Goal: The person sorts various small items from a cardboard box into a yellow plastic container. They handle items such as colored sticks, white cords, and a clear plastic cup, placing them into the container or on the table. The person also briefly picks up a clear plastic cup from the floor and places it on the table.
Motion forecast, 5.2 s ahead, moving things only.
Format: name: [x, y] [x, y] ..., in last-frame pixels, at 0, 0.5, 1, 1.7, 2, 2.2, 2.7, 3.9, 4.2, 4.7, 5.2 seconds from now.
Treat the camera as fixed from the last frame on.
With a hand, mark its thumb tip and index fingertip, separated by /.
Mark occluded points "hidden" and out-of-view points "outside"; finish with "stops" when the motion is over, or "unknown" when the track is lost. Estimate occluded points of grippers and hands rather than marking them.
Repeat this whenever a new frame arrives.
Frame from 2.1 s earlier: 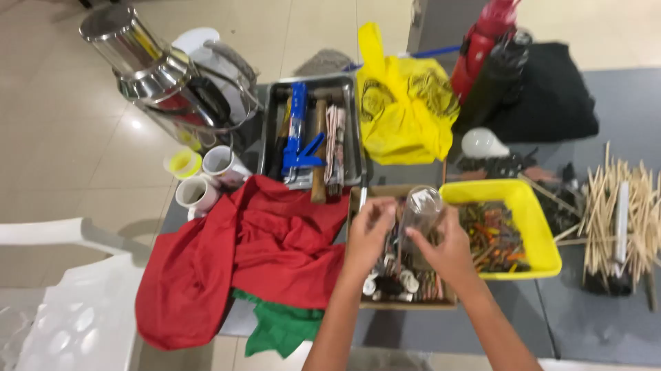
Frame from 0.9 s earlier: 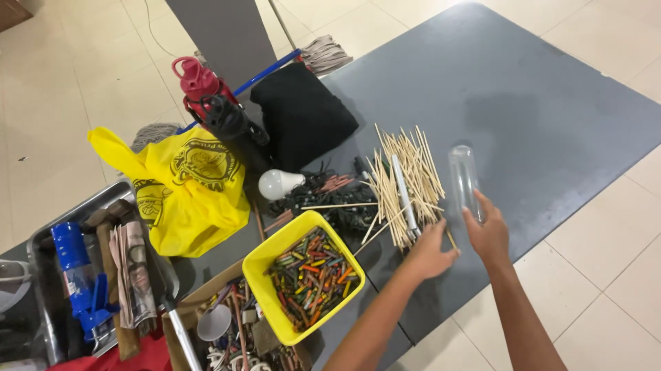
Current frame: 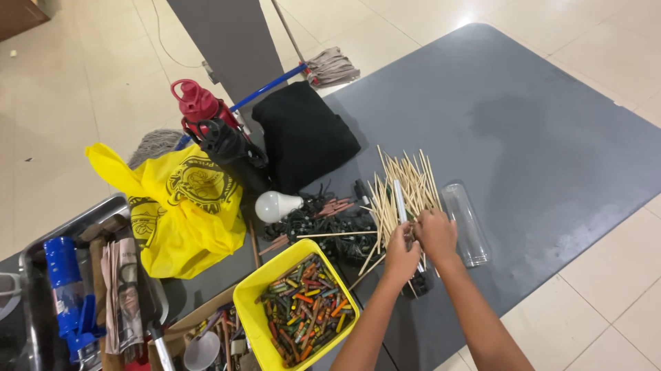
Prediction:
green pencil: [393, 196] [366, 222] [292, 279] [301, 265] [304, 260] stops
pinkish wooden pencil: hidden hidden hidden hidden hidden [178, 347] [265, 279] [386, 173] stops
silver rod with black handle: [162, 350] [162, 350] [162, 350] [162, 350] [162, 350] [162, 350] [162, 350] [162, 350] [162, 350] [150, 327] [251, 261]
left hand: [416, 241]/[408, 223] [358, 253]/[349, 237] [281, 319]/[279, 312] [188, 360]/[187, 339] outside outside [221, 326]/[226, 311] [239, 297]/[234, 283] [142, 364]/[125, 354] [129, 367]/[118, 357] [224, 316]/[212, 293]
right hand: [418, 222]/[421, 220] [399, 211]/[398, 208] [290, 318]/[272, 303] [236, 318]/[224, 305] outside outside outside [245, 302]/[239, 292] [179, 365]/[174, 354] [147, 351]/[145, 336] [248, 258]/[246, 251]

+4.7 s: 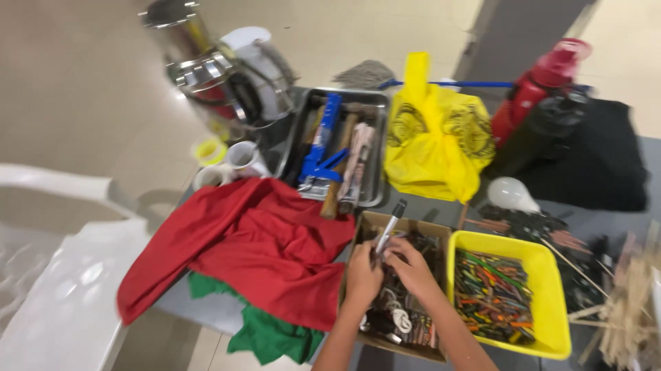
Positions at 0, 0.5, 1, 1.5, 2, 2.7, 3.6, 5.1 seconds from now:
silver rod with black handle: [385, 237] [552, 257] outside outside outside [644, 282] stops
gray-brown rectangular block: [493, 332] [493, 332] [493, 332] [493, 332] [493, 332] [493, 332] [448, 293] [402, 190]
left hand: [378, 258]/[375, 244] [523, 290]/[524, 263] outside outside outside [614, 350]/[623, 331] [432, 308]/[432, 290] [392, 207]/[394, 195]
right hand: [387, 255]/[385, 242] [565, 257]/[560, 248] outside outside outside [598, 289]/[586, 278] [461, 319]/[458, 273] [405, 210]/[405, 189]

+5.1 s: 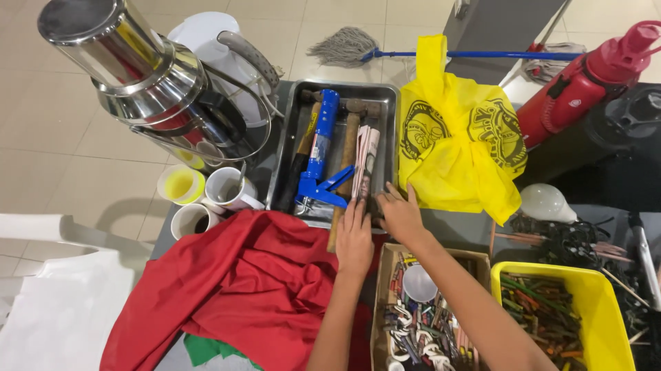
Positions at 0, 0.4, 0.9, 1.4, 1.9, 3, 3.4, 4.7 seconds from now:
small round translucent lid: [419, 282] [419, 282] [419, 282] [417, 274] [366, 182] [370, 177] stops
bundled white cord: [437, 358] [437, 358] [437, 358] [437, 358] [437, 358] [437, 358] [424, 334] [456, 310]
left hand: [366, 228]/[367, 211] [376, 265]/[383, 247] [399, 301]/[399, 279] [413, 292]/[401, 263] [403, 292]/[397, 271] [393, 311]/[397, 294] [397, 351]/[399, 312] [437, 340]/[428, 300]
right hand: [381, 221]/[378, 197] [394, 245]/[393, 227] [411, 305]/[411, 268] [421, 278]/[421, 272] [377, 195]/[367, 190] [421, 295]/[417, 282] [436, 358]/[431, 331] [463, 292]/[478, 304]

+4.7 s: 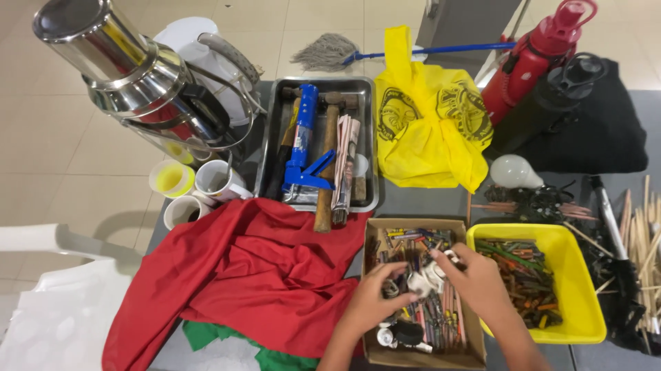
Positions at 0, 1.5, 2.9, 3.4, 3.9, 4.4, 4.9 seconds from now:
bundled white cord: [432, 273] [577, 285] [606, 232] stops
bundled white cord: [388, 312] [388, 312] [388, 312] [388, 312] [388, 312] [388, 312] [390, 294]
small white glue bottle: [385, 337] [385, 337] [385, 337] [383, 319] [398, 293] [414, 291] [413, 321]
left hand: [414, 297]/[405, 264] [659, 355]/[636, 313] [435, 337]/[432, 309] [390, 329]/[387, 316] [395, 289]/[394, 286] [413, 301]/[411, 282] [405, 314]/[413, 283]
right hand: [435, 255]/[451, 267] [636, 327]/[653, 287] [459, 336]/[454, 319] [403, 353]/[396, 319] [403, 315]/[398, 302] [412, 311]/[414, 290] [428, 334]/[425, 313]

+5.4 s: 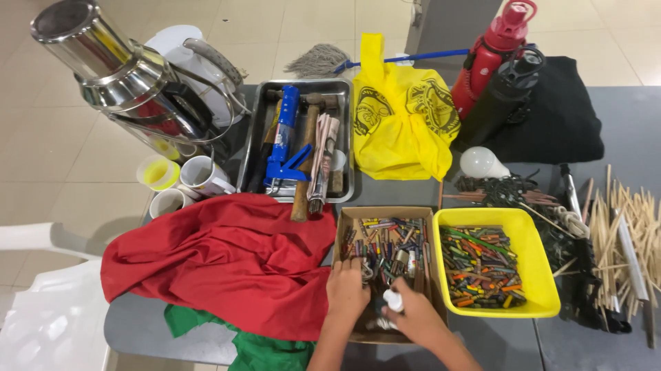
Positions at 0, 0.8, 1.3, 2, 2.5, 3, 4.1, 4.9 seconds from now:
bundled white cord: [366, 270] [445, 284] [618, 308] outside outside outside stops
small white glue bottle: [393, 301] [488, 300] [633, 340] outside [613, 201] [568, 159] stops
black oval object: hidden [465, 289] [613, 317] [643, 234] hidden hidden hidden hidden
left hand: [366, 286]/[359, 263] [473, 294]/[452, 257] [649, 314]/[616, 278] outside/[644, 204] outside/[657, 180] outside outside outside
right hand: [383, 308]/[393, 292] [484, 303]/[484, 284] [657, 335]/[647, 314] outside outside outside outside outside

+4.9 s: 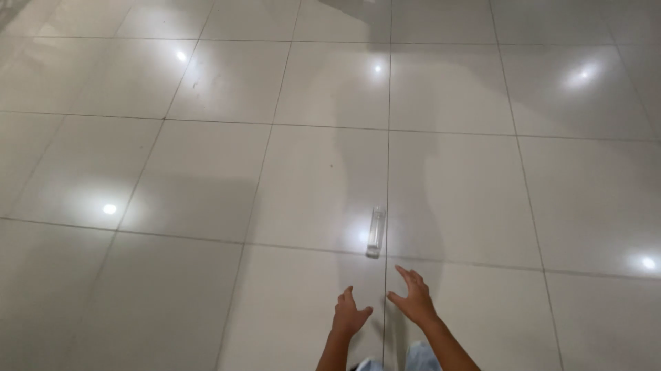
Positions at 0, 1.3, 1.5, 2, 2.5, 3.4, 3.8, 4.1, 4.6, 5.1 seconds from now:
tall clear plastic cup: [376, 231] [344, 247] [342, 253] [337, 349] outside hidden hidden hidden hidden hidden
left hand: [371, 310]/[348, 287] [356, 242]/[343, 247] [355, 249]/[340, 256] [341, 332]/[321, 322] outside unknown
right hand: [387, 291]/[398, 263] [349, 293]/[361, 251] [352, 308]/[361, 266] outside/[342, 324] outside unknown

